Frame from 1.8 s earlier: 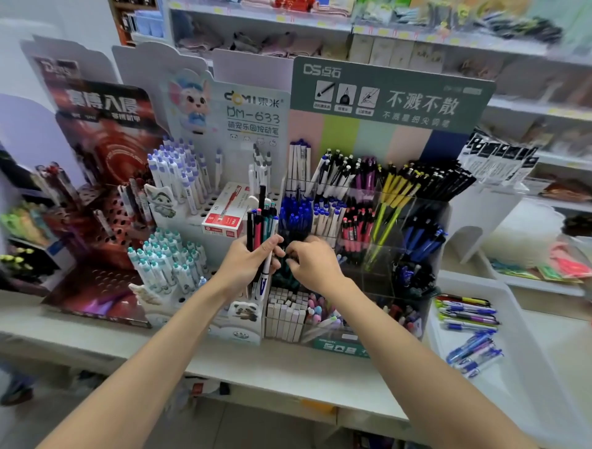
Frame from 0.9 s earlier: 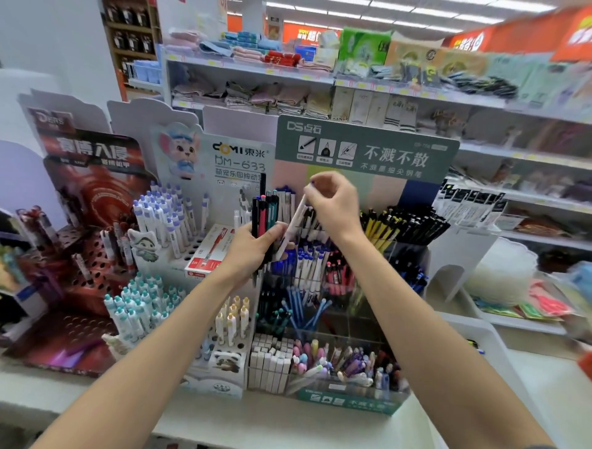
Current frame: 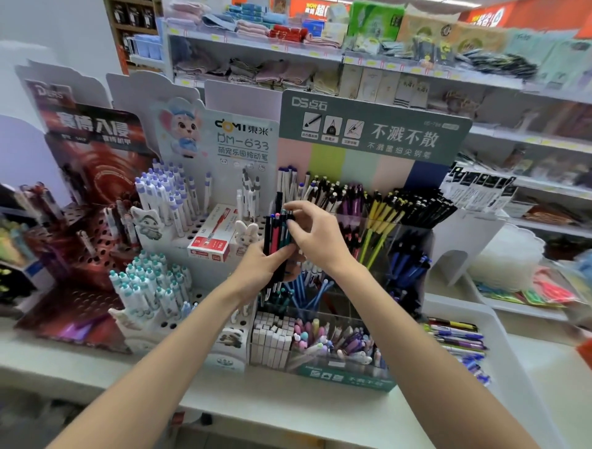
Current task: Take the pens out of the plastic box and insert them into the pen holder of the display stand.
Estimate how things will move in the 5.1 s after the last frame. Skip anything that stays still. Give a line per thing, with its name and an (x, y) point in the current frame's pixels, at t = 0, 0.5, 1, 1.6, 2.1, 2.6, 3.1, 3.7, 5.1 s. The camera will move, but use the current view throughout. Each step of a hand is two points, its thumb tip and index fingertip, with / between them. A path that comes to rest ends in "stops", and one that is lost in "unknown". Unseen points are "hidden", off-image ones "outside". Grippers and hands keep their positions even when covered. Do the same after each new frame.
bunch of black, pink and teal pens: (277, 236) (241, 287) (248, 289) (242, 288) (251, 285) (244, 282) (244, 283) (297, 271) (388, 230)
teal pen: (284, 233) (295, 261) (279, 293) hidden hidden hidden hidden hidden hidden
teal pen: hidden (250, 279) (257, 284) (293, 270) (284, 279) hidden hidden hidden hidden
black click pen: hidden hidden hidden hidden hidden hidden hidden (320, 253) (434, 210)
pink pen with black top: (275, 236) (241, 285) (247, 287) (243, 286) (251, 284) (247, 277) (249, 278) (302, 268) (394, 225)
left hand: (295, 245)/(299, 253) (260, 290)/(262, 294) (264, 293)/(268, 297) (260, 292)/(266, 299) (265, 290)/(272, 297) (253, 283)/(262, 292) (256, 285)/(266, 288) (307, 276)/(315, 282) (399, 233)/(406, 242)
right hand: (291, 221)/(286, 204) (310, 244)/(314, 231) (277, 279)/(277, 279) (306, 252)/(312, 239) (286, 268)/(288, 257) (279, 272)/(281, 265) (278, 279)/(281, 268) (316, 260)/(328, 232) (437, 207)/(439, 187)

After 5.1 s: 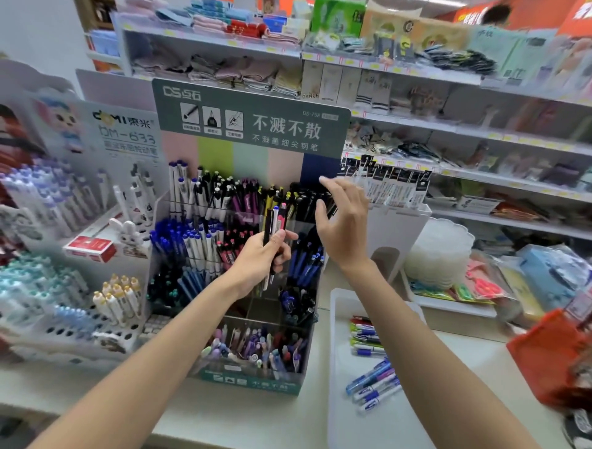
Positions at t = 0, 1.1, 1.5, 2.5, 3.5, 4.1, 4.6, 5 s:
bunch of black, pink and teal pens: (275, 227) (200, 256) (194, 241) hidden hidden hidden hidden hidden
pink pen with black top: (281, 222) (248, 255) hidden hidden hidden hidden hidden hidden
white pen with dark tip: (274, 227) (203, 266) (200, 252) (181, 190) hidden hidden hidden hidden
slim black pen: hidden (195, 252) (192, 238) (152, 217) (325, 203) hidden hidden hidden
left hand: (284, 229)/(297, 240) (211, 257)/(228, 263) (213, 243)/(221, 263) (165, 208)/(174, 226) (273, 244)/(277, 243) (358, 310)/(357, 309) (396, 399)/(368, 370) (379, 397)/(367, 382)
right hand: (324, 202)/(324, 181) (252, 244)/(249, 235) (201, 224)/(203, 203) (187, 167)/(185, 155) (323, 190)/(325, 189) (405, 324)/(403, 312) (420, 401)/(435, 369) (427, 403)/(439, 368)

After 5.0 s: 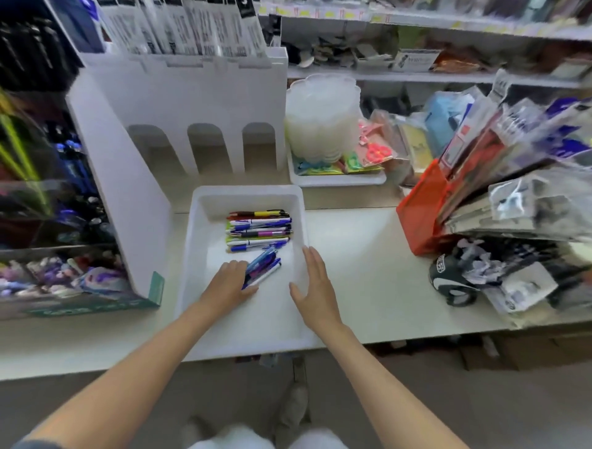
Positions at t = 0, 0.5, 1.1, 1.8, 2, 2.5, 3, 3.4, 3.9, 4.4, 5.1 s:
bunch of blue and purple pens: (262, 268) (244, 257) (113, 162) outside outside outside outside outside outside outside outside
white pen with blue top: hidden hidden (99, 181) outside outside outside hidden hidden hidden hidden hidden
light blue pen: hidden hidden (54, 152) outside outside outside outside outside outside outside outside
left hand: (256, 286)/(246, 274) (239, 275)/(233, 277) (89, 190)/(96, 192) outside outside outside outside outside outside outside outside
right hand: (291, 283)/(306, 247) (286, 275)/(295, 243) (94, 168)/(96, 113) outside outside outside outside outside outside outside outside

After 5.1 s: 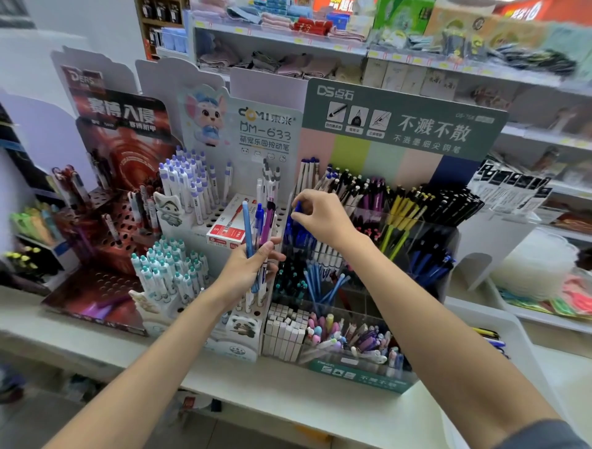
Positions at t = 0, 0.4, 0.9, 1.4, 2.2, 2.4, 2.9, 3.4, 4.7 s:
bunch of blue and purple pens: (258, 230) (254, 227) (277, 219) (284, 196) (312, 201) (324, 202) (331, 203) (328, 205) hidden
white pen with dark tip: hidden hidden (288, 225) (341, 150) hidden hidden hidden hidden hidden
purple pen with black top: (267, 224) (262, 223) (285, 213) (291, 191) (334, 199) (408, 172) (407, 168) (384, 193) hidden
clear pen with blue cap: (259, 222) (254, 221) (276, 211) (285, 190) (316, 194) (329, 195) (344, 198) (343, 197) (301, 225)
light blue pen: (248, 230) (243, 227) (264, 218) (275, 198) (304, 202) (323, 201) (318, 200) (315, 202) (264, 224)
left hand: (272, 243)/(281, 241) (266, 241)/(277, 239) (287, 230)/(298, 231) (295, 211)/(306, 217) (324, 215)/(334, 215) (337, 214)/(340, 220) (337, 215)/(352, 219) (336, 217)/(349, 220) (268, 232)/(275, 243)
right hand: (295, 213)/(296, 209) (292, 227)/(292, 220) (303, 210)/(304, 187) (356, 130)/(368, 117) (339, 185)/(343, 165) (419, 160)/(429, 139) (419, 153)/(428, 136) (385, 180)/(386, 157) (303, 215)/(301, 219)

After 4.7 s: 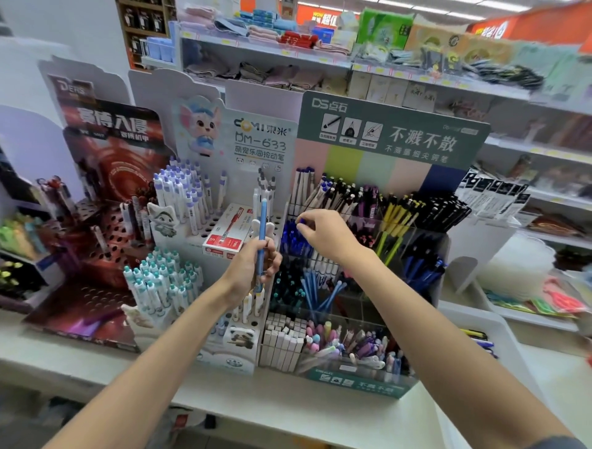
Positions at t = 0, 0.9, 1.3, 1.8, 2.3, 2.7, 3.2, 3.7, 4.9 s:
light blue pen: (262, 233) (320, 247) (330, 293) hidden hidden hidden hidden hidden hidden
bunch of multicolored pens: (479, 342) (479, 342) (479, 342) (479, 342) (479, 342) (479, 342) (463, 348) (465, 339) (316, 270)
left hand: (266, 241)/(274, 252) (318, 263)/(326, 262) (296, 281)/(302, 282) (351, 303)/(354, 309) (497, 359)/(498, 364) (479, 364)/(452, 329) (463, 355)/(447, 336) (456, 342)/(455, 339) (324, 290)/(326, 291)
right hand: (299, 224)/(297, 228) (323, 232)/(328, 211) (334, 272)/(339, 264) (399, 315)/(399, 302) (553, 401)/(549, 388) (529, 396)/(539, 368) (517, 381)/(526, 358) (518, 383)/(525, 359) (372, 270)/(376, 251)

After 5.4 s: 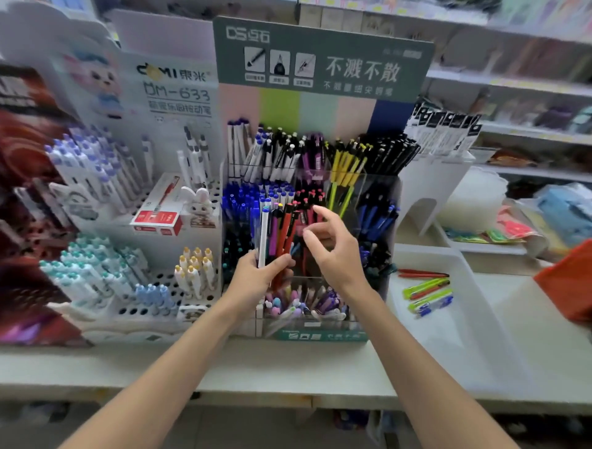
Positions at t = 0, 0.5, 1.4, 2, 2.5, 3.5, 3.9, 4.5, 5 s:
bunch of multicolored pens: (276, 235) (270, 239) (267, 243) (294, 232) (303, 199) (306, 171) (293, 165) (281, 160) (256, 154)
red pen: (283, 233) (317, 250) hidden hidden hidden hidden hidden hidden hidden
red pen: (290, 236) (284, 236) (334, 232) hidden hidden hidden hidden hidden hidden
yellow pen with black top: hidden hidden (279, 239) (307, 229) (363, 165) (344, 161) hidden hidden hidden
purple pen with black top: (274, 234) (270, 239) (271, 241) (300, 230) (314, 197) (319, 169) (348, 133) (324, 153) hidden
white pen with dark tip: hidden hidden hidden hidden hidden hidden (300, 159) (289, 153) (309, 139)
left hand: (287, 257)/(288, 257) (281, 258)/(286, 264) (282, 265)/(287, 262) (307, 251)/(308, 257) (321, 217)/(319, 223) (319, 191)/(323, 202) (305, 184)/(319, 192) (294, 181)/(310, 185) (270, 170)/(285, 174)
right hand: (307, 233)/(313, 208) (318, 238)/(324, 215) (341, 215)/(357, 195) (310, 231)/(316, 203) (371, 165)/(391, 138) (343, 148)/(344, 127) (360, 114)/(368, 97) (333, 134)/(330, 119) (327, 107)/(339, 87)

